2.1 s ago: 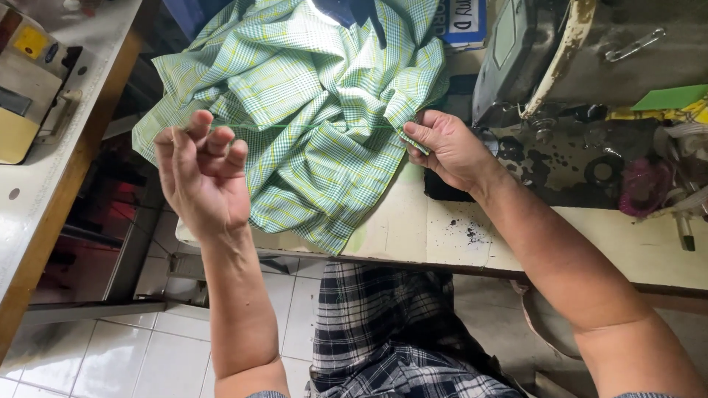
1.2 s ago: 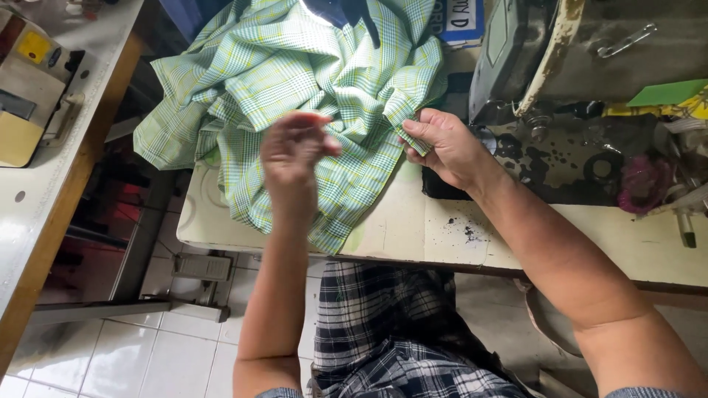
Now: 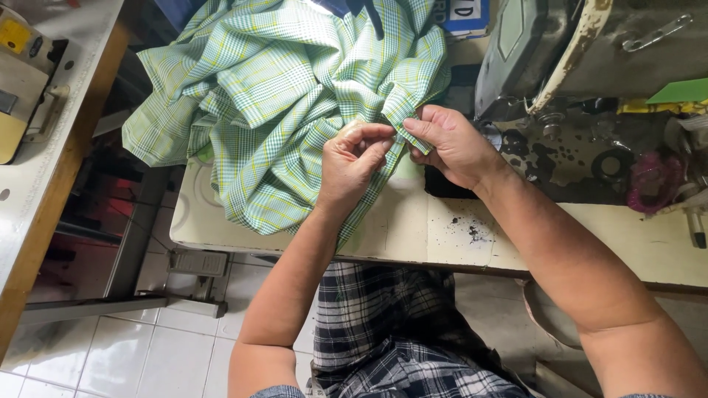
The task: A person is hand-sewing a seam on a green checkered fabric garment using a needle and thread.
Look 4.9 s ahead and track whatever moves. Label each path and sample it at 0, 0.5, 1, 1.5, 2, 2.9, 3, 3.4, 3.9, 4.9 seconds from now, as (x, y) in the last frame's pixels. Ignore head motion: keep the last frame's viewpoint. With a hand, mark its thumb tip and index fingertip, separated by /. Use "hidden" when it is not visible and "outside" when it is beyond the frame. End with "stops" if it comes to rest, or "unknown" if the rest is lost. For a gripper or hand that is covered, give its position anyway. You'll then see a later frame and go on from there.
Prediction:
left hand: (390, 140)/(390, 129) (391, 139)/(390, 128) (393, 139)/(391, 131) (391, 141)/(389, 133) (392, 142)/(391, 134) (392, 142)/(389, 133) (392, 143)/(389, 133) (392, 143)/(390, 132) (393, 143)/(390, 133) (384, 141)/(369, 127)
right hand: (403, 120)/(403, 127) (403, 123)/(403, 131) (403, 128)/(408, 137) (395, 125)/(397, 134) (403, 131)/(405, 139) (400, 124)/(399, 131) (401, 124)/(400, 131) (398, 124)/(398, 131) (398, 125)/(399, 130) (389, 129)/(392, 133)

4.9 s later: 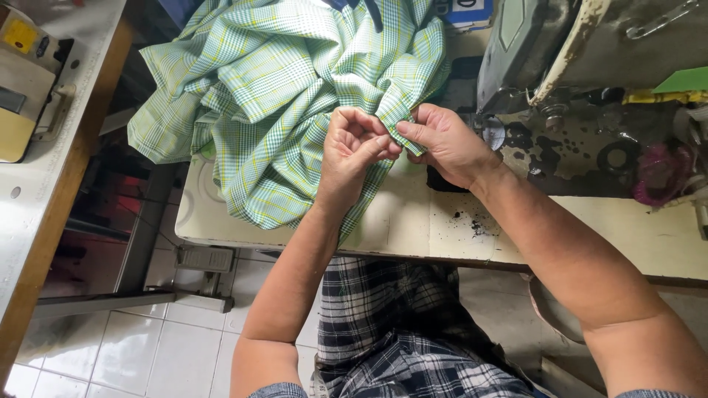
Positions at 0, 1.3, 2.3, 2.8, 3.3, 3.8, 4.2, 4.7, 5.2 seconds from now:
sewing needle with green thread: (391, 136) (302, 123) (397, 126) (397, 128) (401, 131) (404, 123) (394, 121) (383, 118) (395, 128)
left hand: (385, 135)/(370, 122) (291, 129)/(298, 127) (380, 131)/(387, 138) (379, 132)/(387, 141) (381, 137)/(389, 149) (388, 134)/(390, 139) (405, 123)/(394, 135) (373, 124)/(381, 112) (392, 130)/(377, 115)
right hand: (390, 123)/(393, 127) (404, 119)/(406, 120) (400, 117)/(401, 123) (400, 119)/(401, 125) (399, 118)/(400, 123) (402, 116)/(404, 122) (397, 119)/(398, 126) (405, 114)/(401, 119) (404, 114)/(402, 118)

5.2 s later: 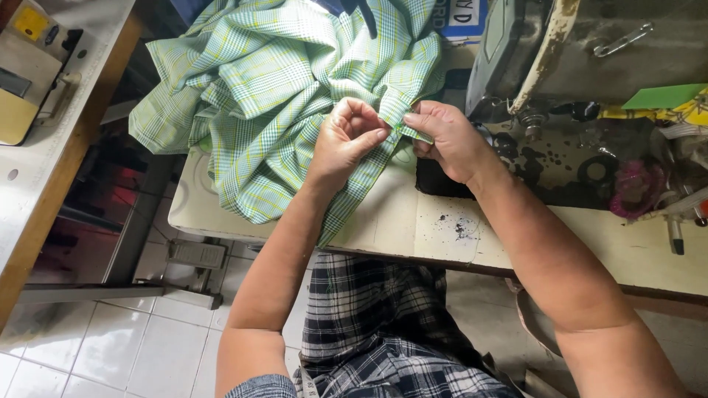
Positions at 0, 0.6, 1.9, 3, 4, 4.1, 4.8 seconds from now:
sewing needle with green thread: (391, 129) (388, 131) (386, 125) (271, 144) (371, 149) (380, 143) (397, 140)
left hand: (388, 131)/(374, 116) (389, 132)/(380, 129) (383, 124)/(384, 124) (268, 146)/(266, 149) (366, 152)/(374, 146) (373, 148)/(378, 134) (389, 141)/(401, 142)

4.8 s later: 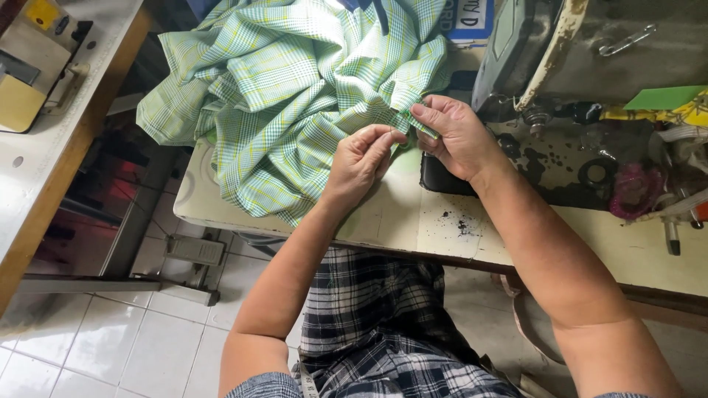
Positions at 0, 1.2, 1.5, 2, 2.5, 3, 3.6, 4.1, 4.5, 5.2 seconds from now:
sewing needle with green thread: (403, 135) (292, 199) (230, 192) (341, 141) (399, 125) (400, 123) (401, 124) (399, 126) (398, 120) (368, 198)
left hand: (394, 136)/(406, 138) (282, 204)/(291, 201) (225, 187)/(220, 192) (334, 145)/(328, 140) (396, 134)/(395, 124) (392, 130)/(395, 120) (393, 125)/(398, 120) (397, 128)/(387, 115) (399, 125)/(397, 108) (358, 204)/(371, 219)
right hand: (411, 105)/(414, 116) (414, 102)/(417, 114) (409, 109)/(416, 118) (407, 117)/(412, 124) (404, 116)/(407, 123) (406, 117)/(410, 125) (411, 120)/(413, 124) (402, 117)/(407, 125) (396, 121)/(402, 128) (394, 123)/(398, 127)

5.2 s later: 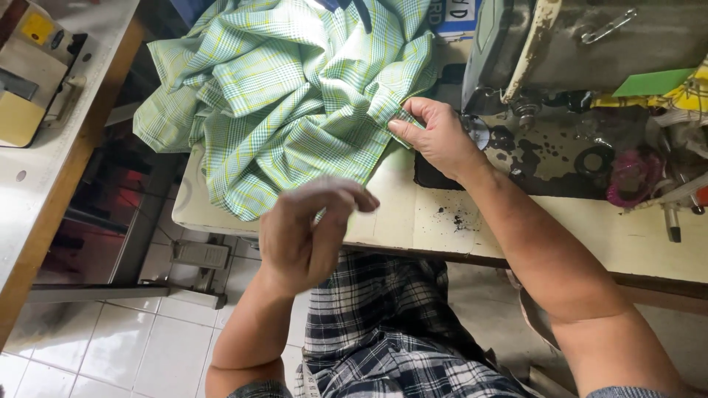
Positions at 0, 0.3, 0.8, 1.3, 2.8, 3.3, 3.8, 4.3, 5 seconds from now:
sewing needle with green thread: (353, 197) (350, 241) (379, 131) (382, 124) (387, 109) (382, 100) (385, 107) (401, 118) (397, 132)
left hand: (343, 203)/(358, 218) (339, 247)/(354, 254) (361, 138)/(372, 131) (371, 128)/(373, 131) (384, 118)/(388, 110) (379, 103)/(385, 100) (380, 115)/(386, 109) (397, 123)/(402, 119) (398, 142)/(397, 139)
right hand: (385, 120)/(389, 124) (383, 121)/(388, 125) (386, 120)/(391, 123) (391, 121)/(394, 126) (396, 118)/(401, 120) (386, 126)/(408, 82) (397, 108)/(398, 102) (400, 104)/(399, 104) (390, 117)/(396, 105)

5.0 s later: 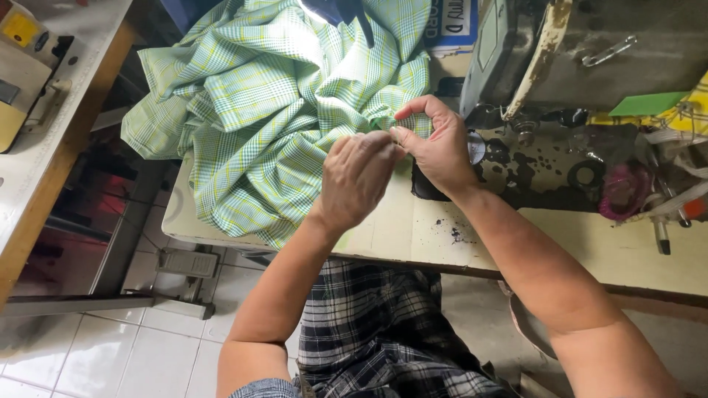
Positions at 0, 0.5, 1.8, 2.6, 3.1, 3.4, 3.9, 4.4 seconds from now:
sewing needle with green thread: (398, 144) (456, 250) (397, 118) (386, 124) stops
left hand: (399, 153)/(399, 150) (450, 262)/(461, 251) (392, 124)/(395, 118) (378, 128)/(384, 123) stops

